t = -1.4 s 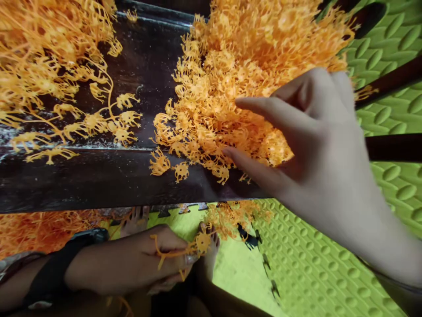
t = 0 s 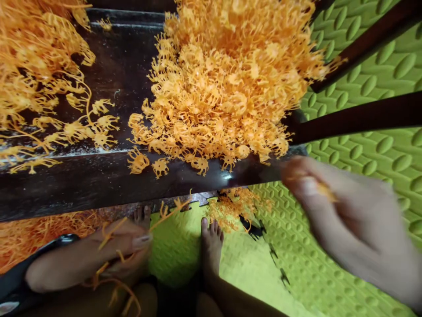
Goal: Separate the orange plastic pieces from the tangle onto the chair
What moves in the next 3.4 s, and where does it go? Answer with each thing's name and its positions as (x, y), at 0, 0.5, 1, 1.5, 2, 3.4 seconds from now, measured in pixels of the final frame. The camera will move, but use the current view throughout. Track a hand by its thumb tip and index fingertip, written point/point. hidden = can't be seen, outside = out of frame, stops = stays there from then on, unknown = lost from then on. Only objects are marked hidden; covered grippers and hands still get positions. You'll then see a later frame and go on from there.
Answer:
orange plastic branched stem: hidden (150, 244) (149, 263) (179, 238) hidden hidden
small tangle of orange plastic sprigs: (236, 208) (236, 208) (236, 208) (236, 208) (226, 210) (209, 222)

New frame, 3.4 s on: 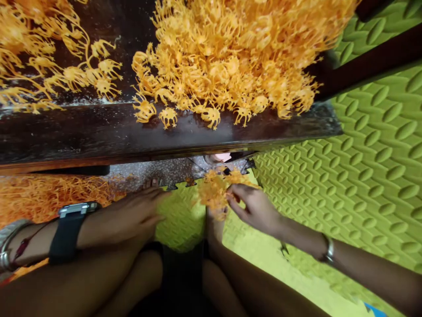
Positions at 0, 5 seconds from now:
small tangle of orange plastic sprigs: (218, 191) (183, 202)
left hand: (164, 216)/(174, 193) (206, 207)/(208, 214)
right hand: (218, 203)/(218, 205) (172, 220)/(175, 189)

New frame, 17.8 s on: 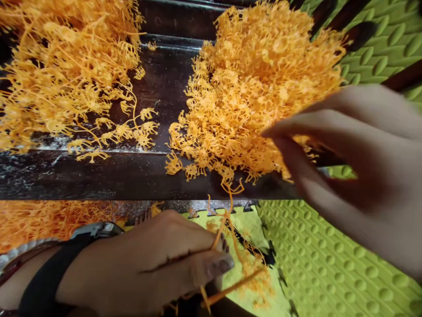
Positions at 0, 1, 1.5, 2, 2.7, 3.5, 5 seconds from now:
small tangle of orange plastic sprigs: (218, 251) (205, 256) (216, 274) hidden hidden hidden hidden
left hand: (229, 258)/(187, 281) (208, 259)/(210, 307) (227, 286)/outside unknown
right hand: (260, 141)/(244, 141) (236, 171)/(218, 158) (225, 142)/(213, 149) (285, 116)/(267, 112) unknown

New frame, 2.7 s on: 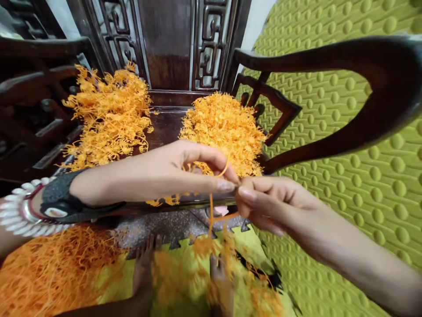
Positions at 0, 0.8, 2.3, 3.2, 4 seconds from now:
small tangle of orange plastic sprigs: (214, 220) (201, 205) (233, 265) (198, 305) hidden
left hand: (231, 184)/(238, 184) (230, 274)/(224, 282) (203, 253)/(202, 256) unknown
right hand: (237, 184)/(246, 215) (199, 191)/(195, 225) (286, 186)/(216, 254) outside (214, 272)/(209, 255)

